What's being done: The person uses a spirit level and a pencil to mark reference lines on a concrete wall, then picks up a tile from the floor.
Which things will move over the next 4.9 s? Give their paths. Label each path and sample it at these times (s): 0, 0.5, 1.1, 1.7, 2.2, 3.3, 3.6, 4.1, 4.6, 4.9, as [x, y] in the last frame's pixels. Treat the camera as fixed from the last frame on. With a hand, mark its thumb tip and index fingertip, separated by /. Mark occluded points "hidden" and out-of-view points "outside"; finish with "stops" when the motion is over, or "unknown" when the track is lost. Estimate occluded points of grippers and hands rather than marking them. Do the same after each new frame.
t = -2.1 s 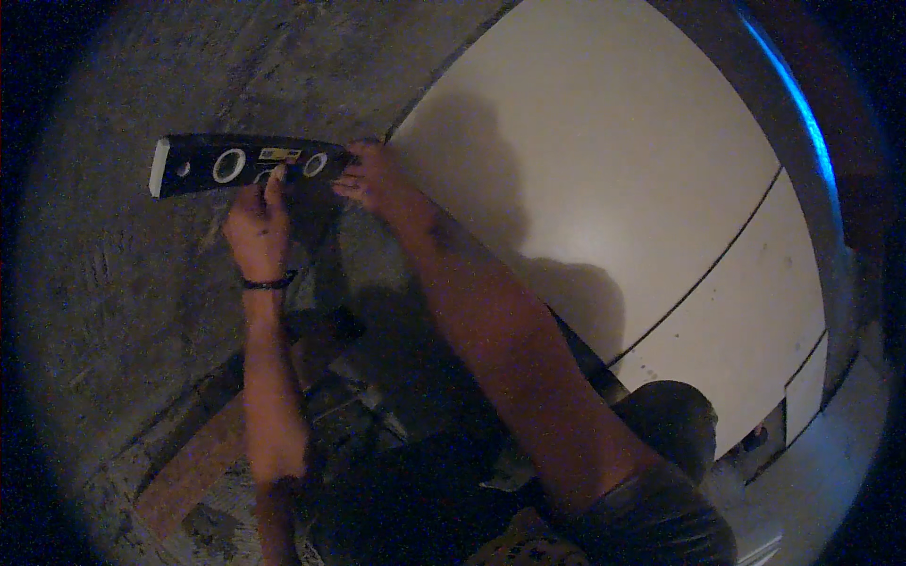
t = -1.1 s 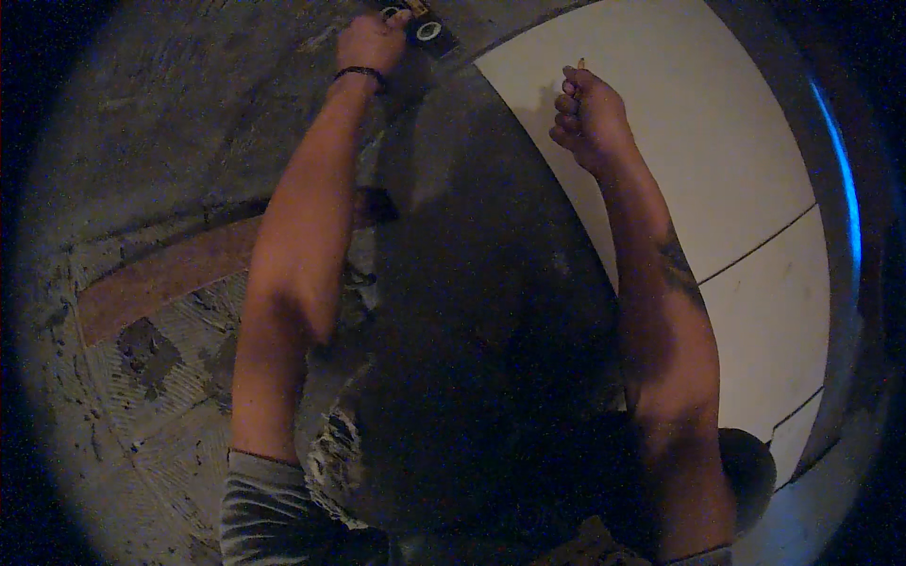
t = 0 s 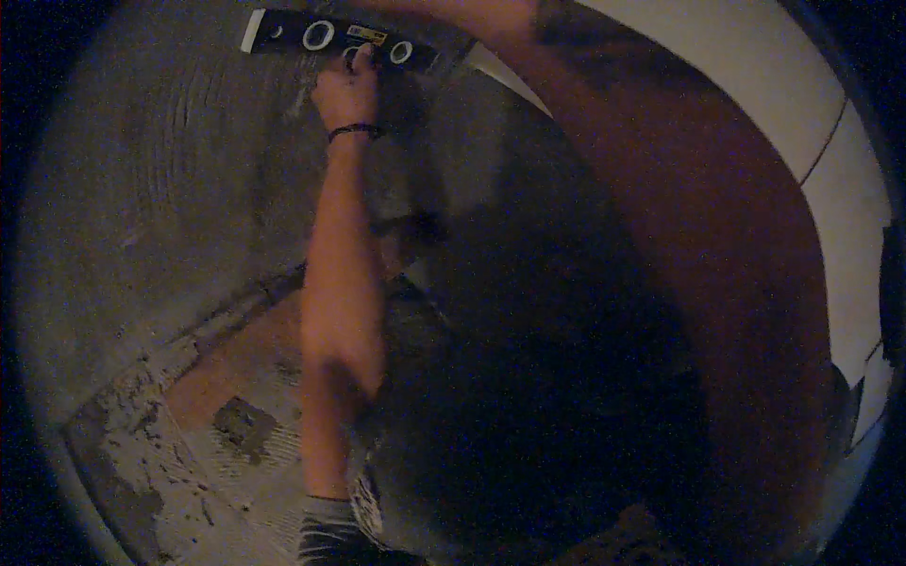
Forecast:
black spirit level: [361, 42] [355, 47] [350, 52] [354, 48] [347, 38] [342, 61] [356, 56] [342, 64] [347, 55] [347, 55]
short yellow pencil: hidden hidden hidden hidden [507, 76] [500, 109] [523, 101] [501, 108] [490, 101] [483, 107]
left hand: [371, 43]/[354, 58] [365, 48]/[348, 69] [359, 52]/[346, 74] [365, 49]/[351, 69] [352, 46]/[334, 57] [342, 91]/[329, 101] [344, 64]/[339, 78] [328, 79]/[320, 93] [331, 66]/[322, 83] [332, 68]/[325, 82]
right hand: outside outside outside outside [487, 85]/[506, 88] [504, 116]/[504, 122] [523, 107]/[525, 118] [497, 114]/[503, 123] [488, 108]/[494, 117] [483, 114]/[487, 120]

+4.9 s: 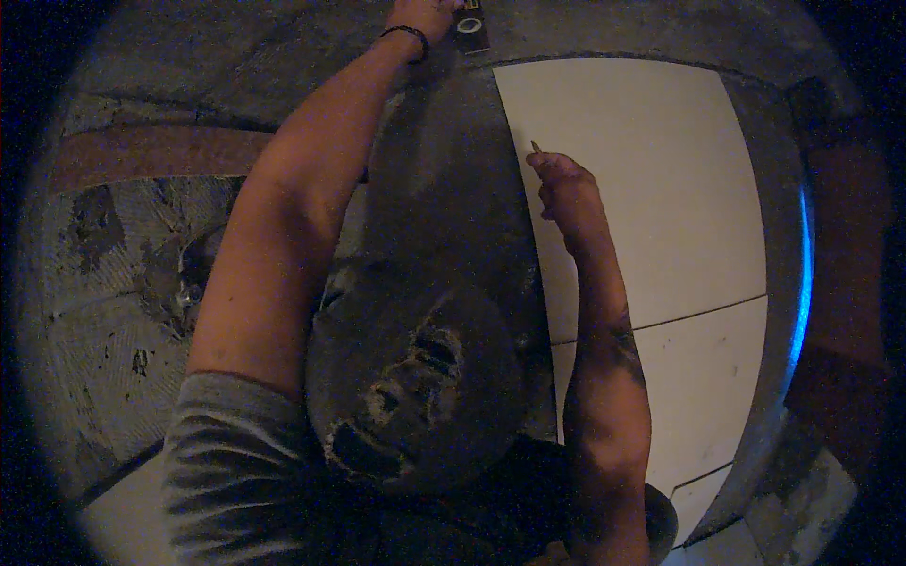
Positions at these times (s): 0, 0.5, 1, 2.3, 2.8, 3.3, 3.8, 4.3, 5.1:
black spirit level: [466, 7] [480, 7] [468, 30] [429, 66] [439, 64] [427, 66] [435, 72] [461, 57] [414, 8]
short yellow pencil: [538, 150] [566, 145] outside [460, 49] [486, 49] [454, 8] [480, 91] [526, 89] [480, 63]
left hand: [446, 4]/[424, 6] [457, 8]/[436, 7] [467, 30]/[444, 37] [426, 68]/[410, 72] [442, 66]/[423, 71] [428, 68]/[407, 78] [434, 73]/[411, 81] [495, 70]/[469, 55] [438, 33]/[416, 23]
right hand: [536, 156]/[529, 160] [566, 146]/[552, 150] outside [483, 60]/[478, 49] [498, 67]/[493, 50] [469, 40]/[458, 18] [458, 99]/[468, 84] [512, 96]/[510, 91] [483, 65]/[470, 72]

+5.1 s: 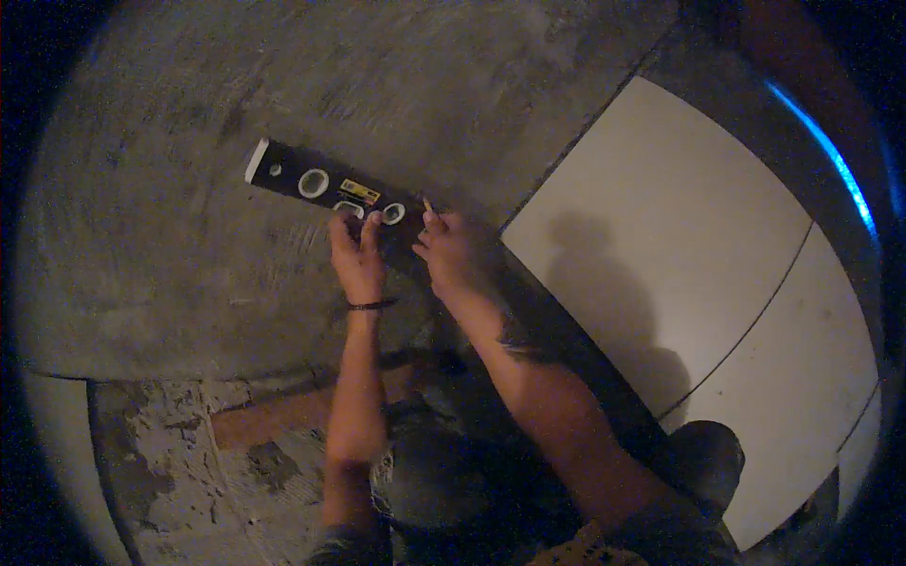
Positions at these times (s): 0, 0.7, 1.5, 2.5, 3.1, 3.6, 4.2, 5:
black spirit level: [354, 198] [341, 215] [342, 216] [343, 218] [357, 205] [353, 184] [342, 192] [341, 197]
left hand: [375, 210]/[359, 209] [363, 225]/[348, 232] [357, 231]/[340, 228] [357, 230]/[343, 230] [363, 215]/[345, 216] [357, 205]/[342, 206] [351, 211]/[336, 208] [351, 215]/[336, 215]

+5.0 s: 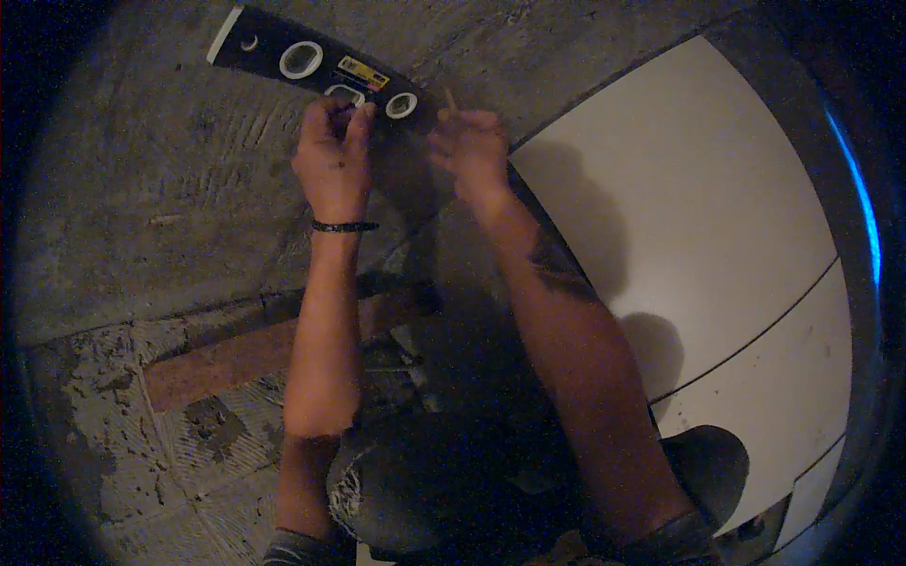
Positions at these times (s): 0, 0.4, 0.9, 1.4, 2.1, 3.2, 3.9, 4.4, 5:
black spirit level: [355, 81] [376, 83] [384, 61] [367, 56] [373, 64] [451, 29] [452, 48] [439, 87] [441, 100]
short yellow pencil: [452, 102] [468, 108] [477, 89] [459, 82] [624, 115] [652, 86] [525, 1] outside [430, 38]
left hand: [367, 104]/[346, 101] [384, 106]/[363, 103] [397, 84]/[375, 79] [389, 80]/[361, 78] [366, 91]/[348, 82] [440, 51]/[414, 39] [449, 68]/[425, 63] [436, 107]/[413, 100] [438, 120]/[421, 119]
right hand: [449, 115]/[457, 111] [457, 117]/[466, 115] [468, 93]/[479, 97] [452, 91]/[469, 86] [628, 123]/[617, 134] [671, 90]/[654, 105] [540, 6]/[543, 6] [413, 6]/outside [462, 65]/[477, 56]

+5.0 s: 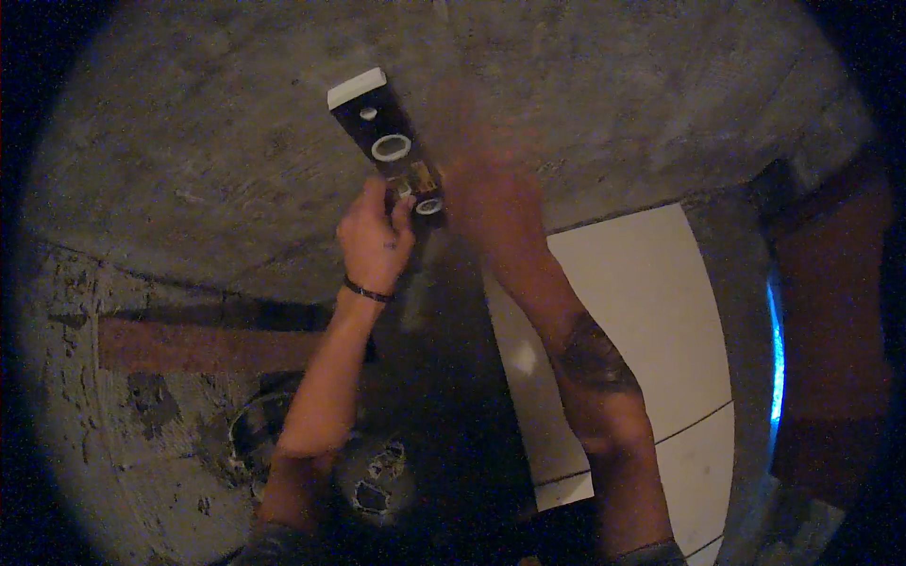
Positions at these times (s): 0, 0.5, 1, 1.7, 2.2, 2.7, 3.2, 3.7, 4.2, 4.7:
black spirit level: [413, 180] [396, 191] [376, 206] [383, 205] [371, 202] [324, 154] [243, 201] [289, 133] [309, 116] [302, 125]
short yellow pencil: [426, 136] [432, 179] [349, 123] [370, 130] [434, 233] [426, 200] [374, 199] [390, 195] [399, 179] [404, 188]
left hand: [403, 195]/[390, 188] [390, 205]/[378, 198] [371, 225]/[358, 216] [373, 228]/[359, 220] [376, 226]/[359, 215] [393, 207]/[365, 187] [315, 201]/[291, 200] [320, 164]/[298, 176] [332, 155]/[287, 151] [333, 166]/[290, 167]
right hand: [439, 167]/[454, 162] [435, 190]/[442, 176] [378, 156]/[391, 145] [392, 182]/[390, 163] [436, 242]/[430, 235] [428, 210]/[426, 202] [375, 211]/[376, 207] [393, 207]/[387, 205] [385, 196]/[385, 192] [403, 199]/[391, 198]

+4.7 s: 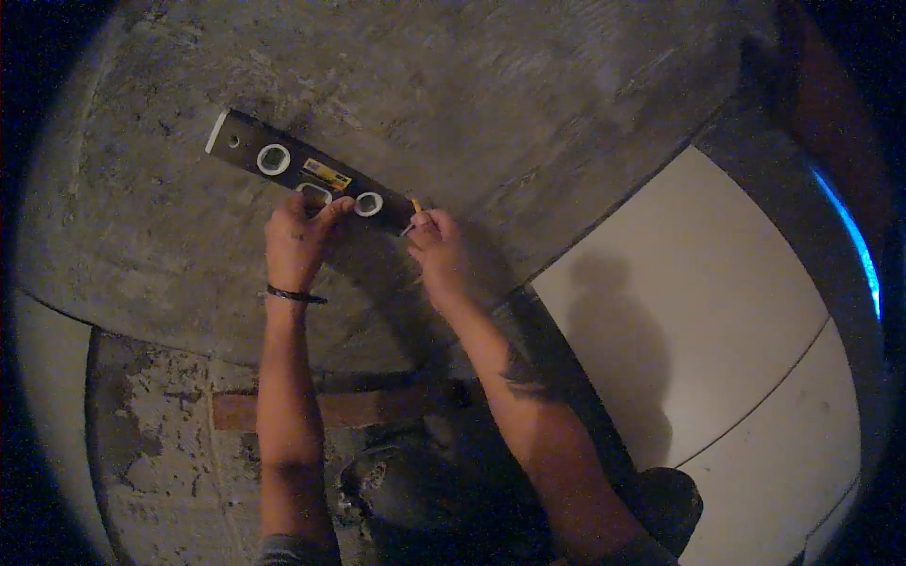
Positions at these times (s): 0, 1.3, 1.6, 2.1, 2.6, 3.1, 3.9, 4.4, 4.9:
black spirit level: [321, 181] [319, 189] [324, 194] [322, 193] [328, 191] [333, 192] [329, 184] [309, 194] [324, 189]
short yellow pencil: [418, 207] [414, 213] [418, 214] [415, 212] [410, 212] [413, 216] [407, 209] [391, 220] [410, 217]
left hand: [348, 199]/[321, 210] [273, 180]/[210, 151] [273, 184]/[212, 156] [272, 184]/[215, 155] [275, 180]/[217, 154] [283, 182]/[227, 154] [284, 179]/[215, 161] [266, 188]/[209, 161] [278, 183]/[218, 153]
right hand: [417, 214]/[413, 219] [417, 216]/[412, 222] [421, 219]/[415, 226] [416, 217]/[413, 222] [403, 218]/[413, 221] [402, 229]/[413, 229] [397, 217]/[412, 217] [382, 224]/[396, 228] [398, 222]/[411, 225]

